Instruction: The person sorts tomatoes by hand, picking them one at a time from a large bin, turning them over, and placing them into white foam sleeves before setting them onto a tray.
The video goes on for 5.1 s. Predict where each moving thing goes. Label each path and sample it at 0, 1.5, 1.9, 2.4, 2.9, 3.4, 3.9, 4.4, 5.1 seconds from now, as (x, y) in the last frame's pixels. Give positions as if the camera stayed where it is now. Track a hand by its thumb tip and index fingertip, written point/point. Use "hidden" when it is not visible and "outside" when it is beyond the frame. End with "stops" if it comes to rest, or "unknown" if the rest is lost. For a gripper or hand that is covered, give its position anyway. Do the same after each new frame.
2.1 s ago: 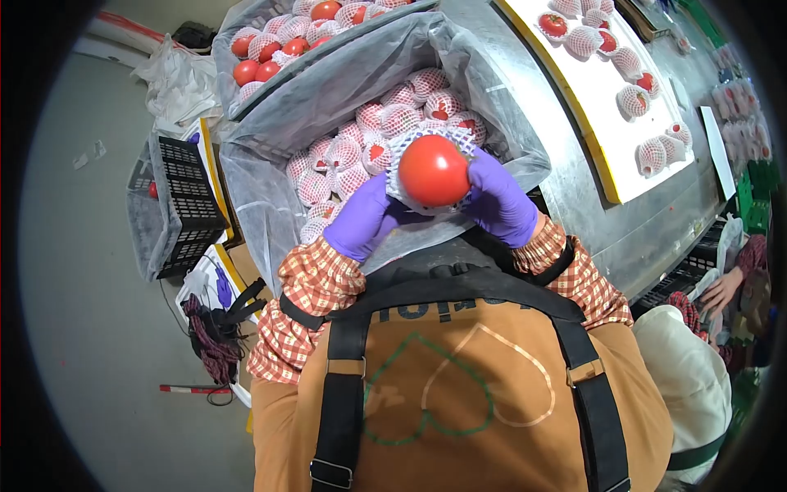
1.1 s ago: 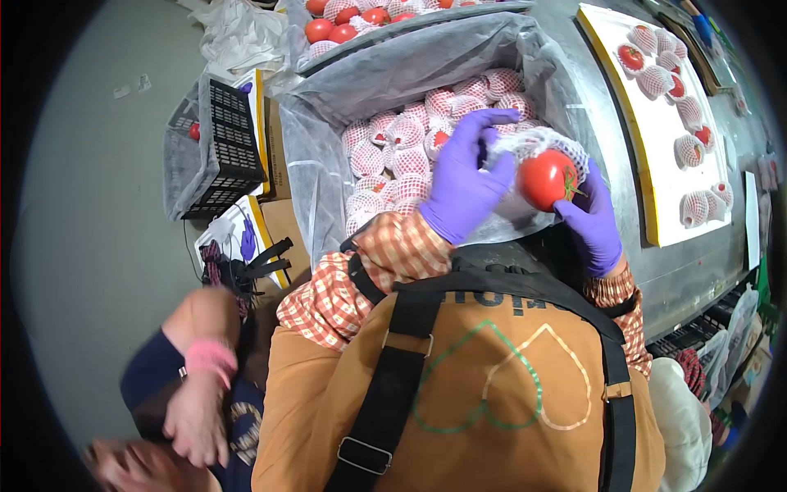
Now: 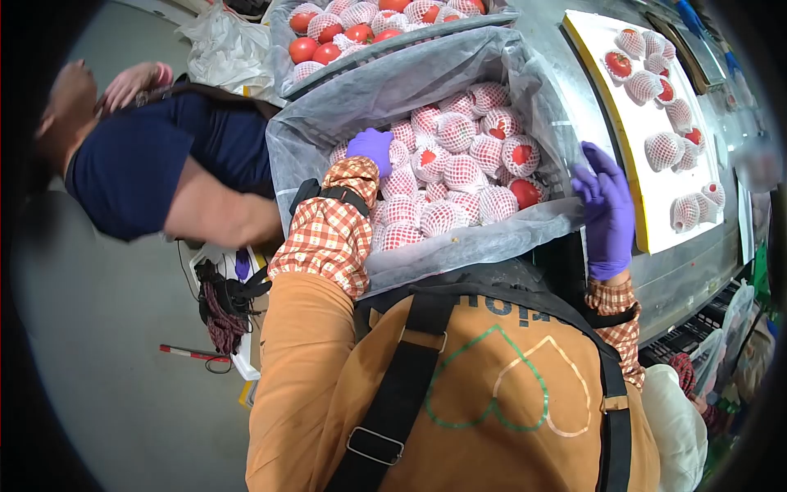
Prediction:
red tomato: (393, 154) (462, 168) (437, 186) (385, 184) (391, 188) (392, 192) (405, 191) (406, 214) (352, 223)
white foam net sleeve: (393, 154) (453, 150) (454, 165) (460, 209) (453, 211) (471, 194) (481, 138) (408, 184) (334, 226)
left hand: (386, 170)/(389, 136) (473, 231)/(496, 204) (462, 208)/(429, 142) (329, 160)/(403, 153) (344, 164)/(399, 157) (346, 168)/(403, 164) (422, 220)/(395, 154) (378, 212)/(378, 193) (319, 255)/(282, 216)
right hand: (607, 175)/(593, 149) (482, 145)/(452, 143) (460, 171)/(443, 135) (495, 216)/(474, 200) (469, 212)/(448, 183) (506, 181)/(476, 161) (486, 176)/(486, 141) (404, 256)/(406, 173) (358, 259)/(348, 179)

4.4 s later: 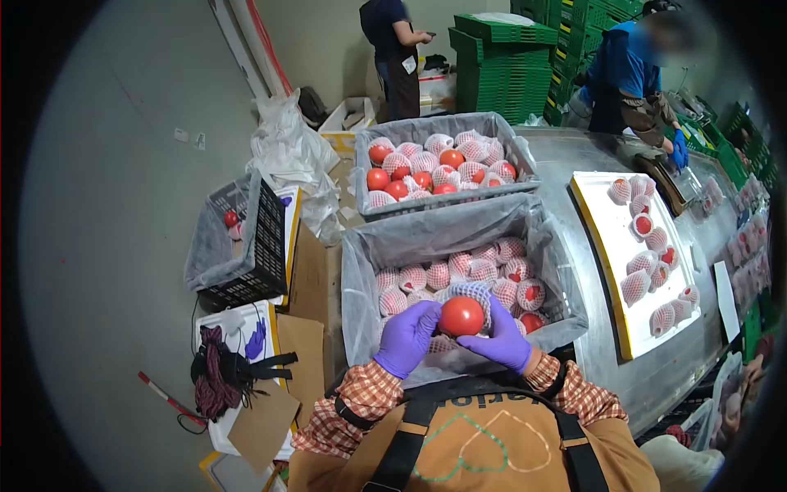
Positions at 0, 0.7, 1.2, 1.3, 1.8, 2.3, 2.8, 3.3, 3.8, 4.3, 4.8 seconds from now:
red tomato: (461, 317) (429, 315) (352, 304) (305, 283) hidden hidden hidden hidden hidden hidden hidden
white foam net sleeve: (469, 296) (415, 316) (351, 302) (305, 283) hidden hidden hidden hidden hidden hidden hidden
red tomato: hidden hidden hidden hidden hidden hidden (453, 283) (488, 309) (469, 315) (483, 330) (454, 310)
white foam net sleeve: hidden hidden hidden hidden hidden hidden (453, 283) (486, 316) (473, 300) (486, 311) (495, 323)
left hand: (442, 314)/(438, 304) (397, 334)/(378, 300) (358, 313)/(348, 282) (313, 282)/(300, 267) (312, 217)/(313, 201) (441, 317)/(426, 304) (445, 303)/(438, 271) (474, 334)/(478, 286) (471, 325)/(451, 276) (471, 339)/(470, 292) (410, 295)/(449, 283)
right hand: (458, 344)/(467, 290) (427, 342)/(427, 287) (378, 344)/(378, 293) (394, 339)/(395, 294) (478, 331)/(476, 306) (519, 326)/(513, 308) (513, 324)/(508, 303) (487, 297)/(477, 279) (477, 306)/(470, 287) (479, 318)/(475, 298) (517, 321)/(493, 309)

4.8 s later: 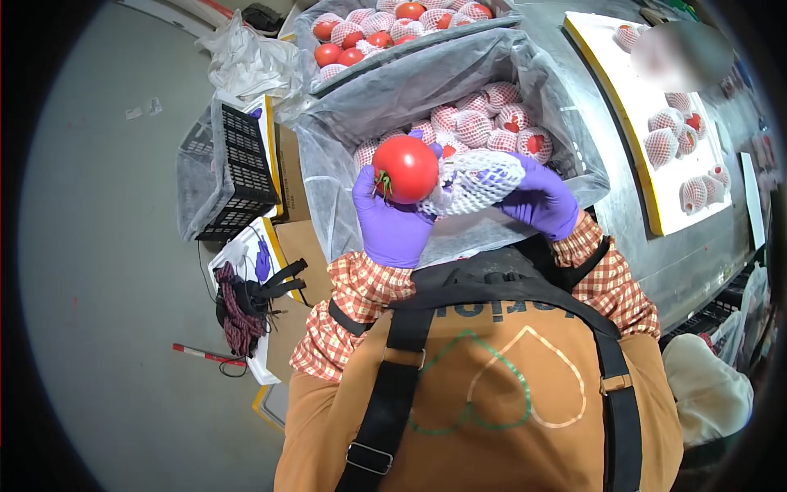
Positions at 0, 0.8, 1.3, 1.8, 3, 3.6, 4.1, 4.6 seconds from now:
red tomato: (405, 170) (422, 161) (463, 166) (501, 167) (642, 102) (642, 102) hidden hidden
white foam net sleeve: (475, 181) (506, 123) (488, 132) (481, 191) (641, 101) (641, 101) hidden hidden
tomato in white foam net: hidden hidden hidden hidden (449, 152) (452, 158) (454, 161) (192, 155)
left hand: (360, 163)/(412, 137) (424, 185)/(417, 142) (442, 168)/(442, 148) (458, 179)/(475, 168) (453, 163)/(430, 140) (463, 170)/(436, 154) (463, 168)/(450, 147) (191, 142)/(195, 147)
right hand: (514, 177)/(480, 163) (518, 145)/(509, 109) (461, 207)/(474, 134) (538, 162)/(492, 153) (659, 115)/(655, 115) (550, 155)/(538, 134) (529, 169)/(515, 152) (529, 171)/(515, 154)

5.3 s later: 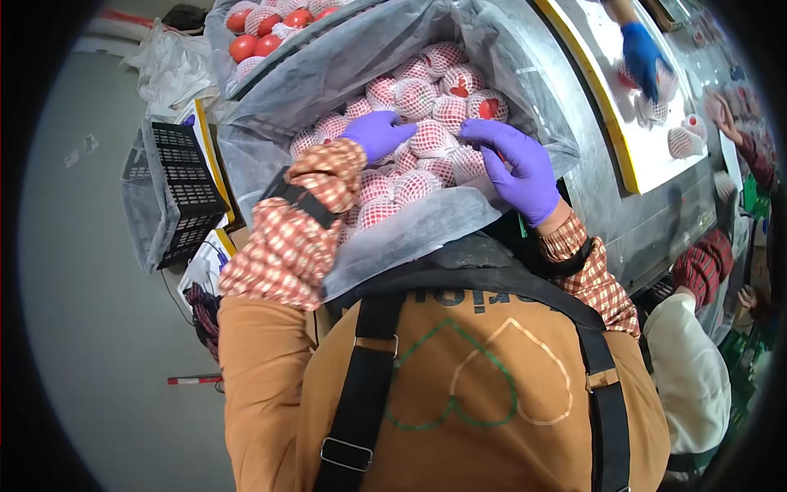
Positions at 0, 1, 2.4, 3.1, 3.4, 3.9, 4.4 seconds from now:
red tomato: (428, 138) (425, 150) (394, 167) (414, 161) (424, 157) (491, 185) (552, 114)
white foam net sleeve: (428, 138) (425, 150) (474, 121) (424, 123) (437, 119) (464, 167) (551, 110)
left hand: (417, 131)/(400, 125) (422, 186)/(416, 143) (333, 153)/(390, 143) (411, 169)/(426, 159) (389, 153)/(374, 124) (453, 172)/(458, 143) (516, 168)/(525, 135)
right hand: (484, 149)/(470, 132) (431, 135)/(406, 129) (509, 132)/(474, 96) (422, 203)/(418, 124) (427, 194)/(433, 123) (532, 196)/(477, 145) (551, 142)/(572, 85)

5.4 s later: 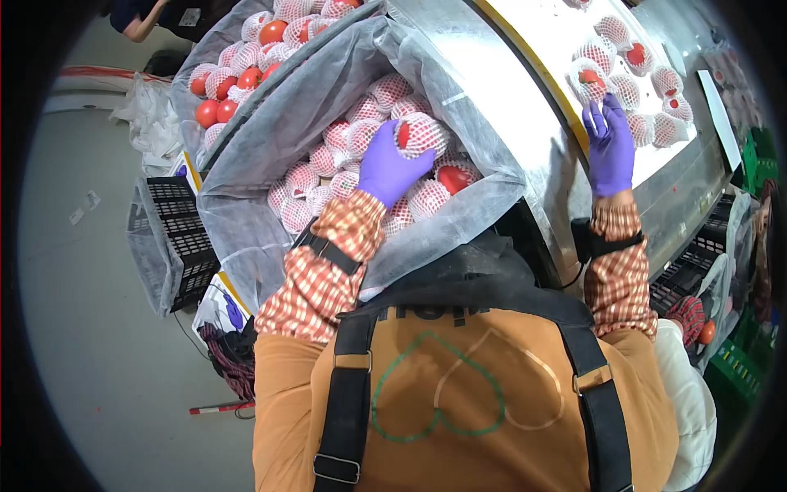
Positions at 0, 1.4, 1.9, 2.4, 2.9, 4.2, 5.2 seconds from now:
red tomato: (419, 137) (332, 204) (357, 192) (385, 204) (461, 122) outside outside
white foam net sleeve: (422, 137) (399, 149) (362, 150) (372, 168) (461, 122) outside outside
red tomato: hidden hidden hidden hidden hidden (322, 167) (308, 244)
white foam net sleeve: hidden hidden hidden hidden hidden (322, 167) (359, 205)
left hand: (435, 156)/(400, 122) (280, 195)/(334, 170) (337, 217)/(355, 180) (366, 213)/(373, 180) (432, 193)/(412, 127) (334, 177)/(317, 153) (292, 260)/(300, 208)
right hand: (606, 107)/(601, 95) (418, 192)/(403, 150) (362, 225)/(332, 166) (392, 208)/(363, 167) (482, 114)/(458, 90) (399, 152)/(381, 132) (360, 193)/(355, 183)

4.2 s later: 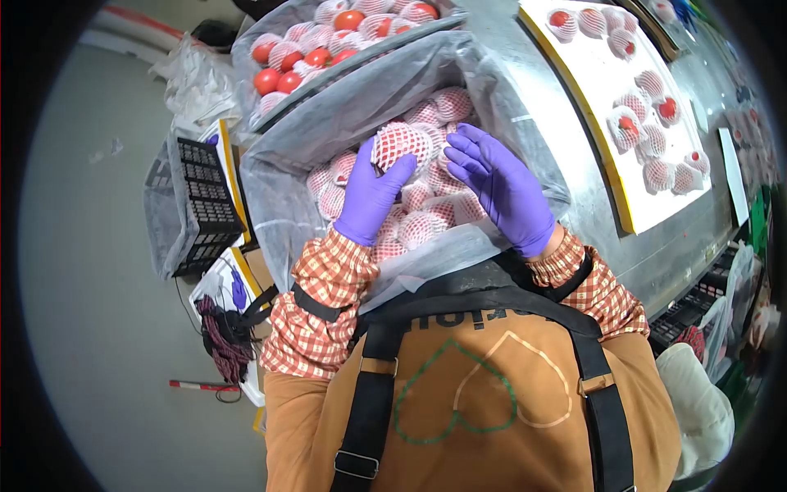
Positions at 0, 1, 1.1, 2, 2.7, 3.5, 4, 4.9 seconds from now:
red tomato: (401, 149) (380, 215) (364, 211) (404, 205) (424, 213) (409, 220) (382, 261) (326, 254)
white foam net sleeve: (401, 149) (429, 192) (431, 209) (432, 172) (445, 180) (421, 180) (355, 226) (326, 254)
left hand: (415, 159)/(396, 136) (368, 225)/(374, 181) (332, 210)/(371, 180) (424, 230)/(405, 187) (429, 233)/(416, 183) (361, 202)/(378, 187) (334, 238)/(359, 214) (339, 283)/(275, 230)
right hand: (486, 148)/(464, 130) (438, 179)/(428, 172) (460, 189)/(438, 187) (426, 243)/(414, 180) (426, 246)/(423, 176) (411, 254)/(408, 180) (393, 291)/(368, 220) (339, 243)/(337, 222)

